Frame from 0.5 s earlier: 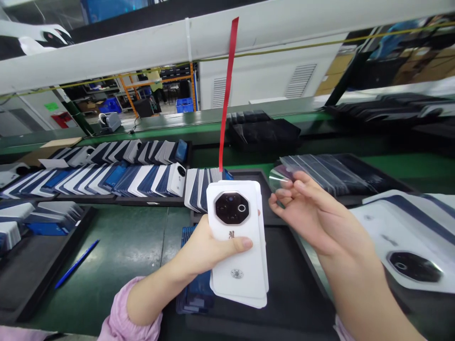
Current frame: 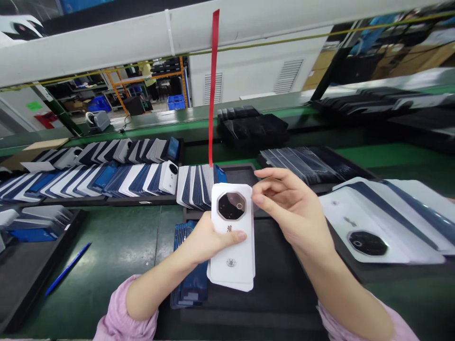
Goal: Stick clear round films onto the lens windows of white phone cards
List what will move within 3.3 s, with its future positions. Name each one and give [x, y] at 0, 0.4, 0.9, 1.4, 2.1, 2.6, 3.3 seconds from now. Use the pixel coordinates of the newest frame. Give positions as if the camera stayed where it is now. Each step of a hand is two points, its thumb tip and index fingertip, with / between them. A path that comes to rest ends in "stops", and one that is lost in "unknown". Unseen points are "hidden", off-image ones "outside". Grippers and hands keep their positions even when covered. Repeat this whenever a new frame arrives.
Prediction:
clear round film: [245, 197] [253, 192] [235, 207] [234, 206] [232, 204] [229, 201] [246, 188]
left hand: [255, 235]/[244, 221] [255, 236]/[243, 219] [257, 237]/[248, 219] [257, 238]/[247, 218] [253, 233]/[244, 219] [250, 228]/[241, 215] [243, 223]/[244, 208]
right hand: [254, 194]/[257, 176] [258, 188]/[271, 171] [241, 196]/[252, 178] [242, 199]/[250, 180] [233, 200]/[255, 173] [227, 208]/[242, 194] [253, 185]/[252, 179]

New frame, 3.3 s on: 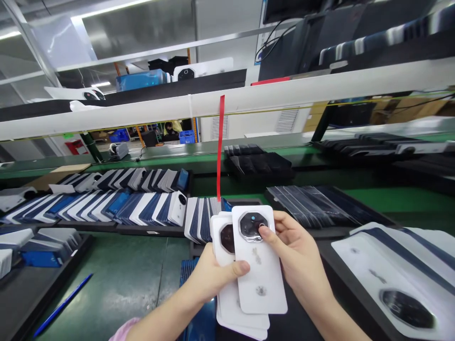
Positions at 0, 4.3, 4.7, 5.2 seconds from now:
stack of white phone cards with blue backs: [240, 273] [241, 278] [234, 284] [235, 282]
clear round film: hidden [249, 253] [317, 256] hidden
left hand: [251, 261]/[252, 246] [260, 274]/[247, 265] [249, 269]/[245, 253] [251, 268]/[246, 255]
right hand: [259, 224]/[258, 218] [264, 270]/[247, 265] [312, 229]/[310, 237] [279, 217]/[283, 212]

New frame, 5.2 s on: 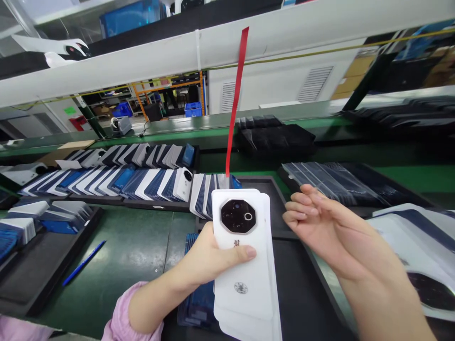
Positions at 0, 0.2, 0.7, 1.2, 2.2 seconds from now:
stack of white phone cards with blue backs: [244, 262] [244, 263] [245, 265] [246, 267] [254, 270]
left hand: [265, 253]/[258, 235] [265, 253]/[256, 241] [268, 259]/[257, 245] [270, 260]/[260, 245] [277, 258]/[265, 237]
right hand: [304, 196]/[307, 191] [304, 196]/[307, 190] [300, 197]/[304, 192] [299, 198]/[302, 192] [263, 221]/[263, 192]

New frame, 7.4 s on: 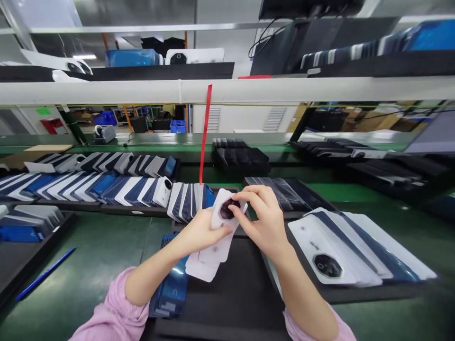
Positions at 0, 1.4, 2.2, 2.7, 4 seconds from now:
stack of white phone cards with blue backs: [215, 235] [217, 242] [216, 244] [219, 242] [228, 249]
clear round film: [229, 208] [276, 174] [249, 203] [230, 205] hidden
left hand: [230, 230]/[230, 225] [234, 228]/[232, 219] [234, 227]/[232, 220] [239, 229]/[231, 229] [238, 248]/[225, 210]
right hand: [234, 204]/[233, 203] [273, 180]/[283, 188] [254, 195]/[267, 183] [244, 197]/[255, 185] [216, 277]/[230, 224]

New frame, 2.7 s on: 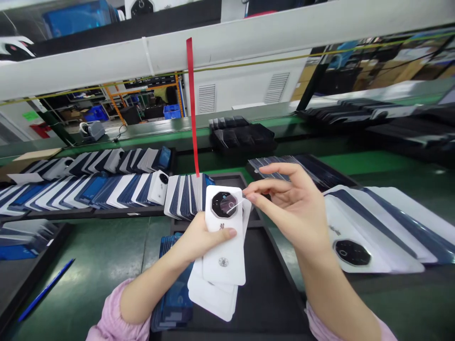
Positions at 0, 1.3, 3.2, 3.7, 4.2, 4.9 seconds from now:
stack of white phone cards with blue backs: [222, 248] [234, 251] hidden hidden [200, 230] [205, 230]
left hand: [244, 232]/[235, 227] [246, 246]/[227, 203] unknown
right hand: [248, 192]/[262, 174] [220, 297]/[234, 220] unknown

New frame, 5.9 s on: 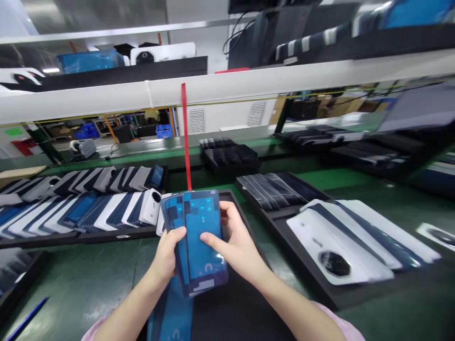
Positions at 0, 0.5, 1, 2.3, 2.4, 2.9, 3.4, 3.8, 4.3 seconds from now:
stack of white phone cards with blue backs: [197, 242] [190, 235] [187, 232] [199, 234] [198, 234] [187, 233] [185, 229] [181, 228] [180, 220]
single blue-backed phone card: hidden hidden hidden [215, 229] [214, 229] [217, 223] [225, 215] [210, 225] [226, 208]
left hand: [179, 212]/[185, 209] [182, 224]/[174, 216] [183, 226]/[176, 217] [193, 220]/[198, 214] [194, 220]/[197, 213] [191, 217]/[193, 210] [188, 217]/[192, 212] [185, 209]/[187, 206] [177, 206]/[177, 203]
right hand: [200, 233]/[208, 211] [197, 240]/[212, 208] [203, 240]/[215, 206] [208, 219]/[212, 200] [208, 220]/[212, 202] [214, 212]/[218, 199] [219, 212]/[220, 203] [206, 215]/[203, 209] [220, 204]/[220, 200]

